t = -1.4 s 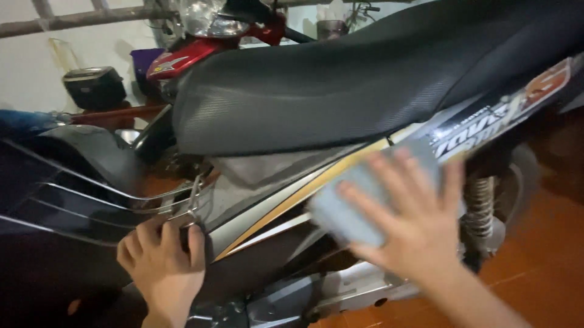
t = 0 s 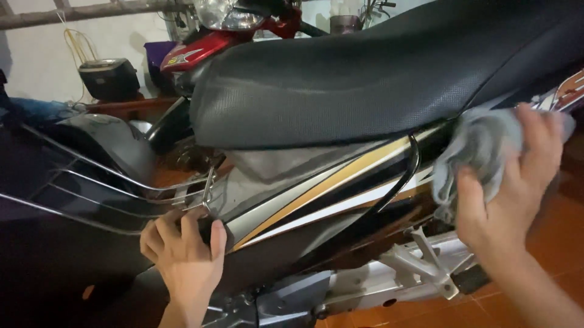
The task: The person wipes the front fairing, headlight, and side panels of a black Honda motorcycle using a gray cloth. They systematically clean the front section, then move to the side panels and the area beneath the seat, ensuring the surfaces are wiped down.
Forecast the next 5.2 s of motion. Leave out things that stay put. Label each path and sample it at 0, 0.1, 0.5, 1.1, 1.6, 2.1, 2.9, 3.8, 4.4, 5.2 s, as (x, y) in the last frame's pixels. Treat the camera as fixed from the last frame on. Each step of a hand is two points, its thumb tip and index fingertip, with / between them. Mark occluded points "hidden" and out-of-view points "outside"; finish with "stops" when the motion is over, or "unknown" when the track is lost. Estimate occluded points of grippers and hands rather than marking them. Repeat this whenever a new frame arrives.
gray cloth: (493, 157) (460, 170) (467, 166) (422, 186) (444, 177) (429, 178) (503, 149) (504, 152) (405, 183) (474, 155)
left hand: (215, 222)/(198, 216) (216, 220)/(199, 216) (213, 217)/(200, 214) (209, 220)/(200, 216) (205, 220)/(199, 215) (203, 219)/(197, 218) (206, 220)/(199, 213) (197, 219)/(196, 215) (200, 219)/(196, 214) (204, 221)/(196, 215)
right hand: (453, 166)/(465, 130) (423, 189)/(439, 138) (425, 181)/(445, 132) (386, 221)/(384, 172) (402, 206)/(408, 161) (378, 209)/(396, 166) (461, 177)/(476, 126) (464, 175)/(500, 124) (371, 214)/(371, 168) (438, 180)/(452, 138)

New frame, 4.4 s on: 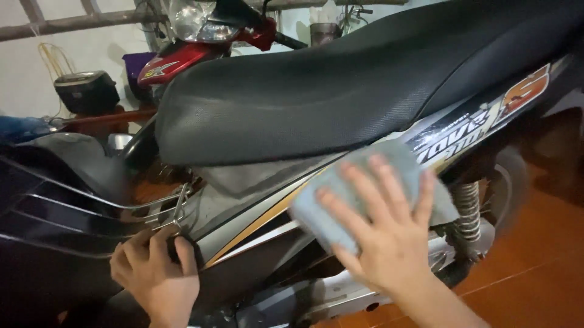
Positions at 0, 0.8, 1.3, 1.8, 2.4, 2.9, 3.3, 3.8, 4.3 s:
gray cloth: (370, 194) (430, 165) (429, 167) (431, 166) (430, 166) (430, 167) (443, 163) (440, 161) (411, 177)
right hand: (340, 225)/(336, 181) (401, 190)/(409, 149) (398, 185)/(406, 150) (399, 187)/(409, 151) (399, 189)/(409, 152) (396, 192)/(403, 154) (410, 188)/(412, 151) (411, 183)/(420, 142) (376, 201)/(385, 160)

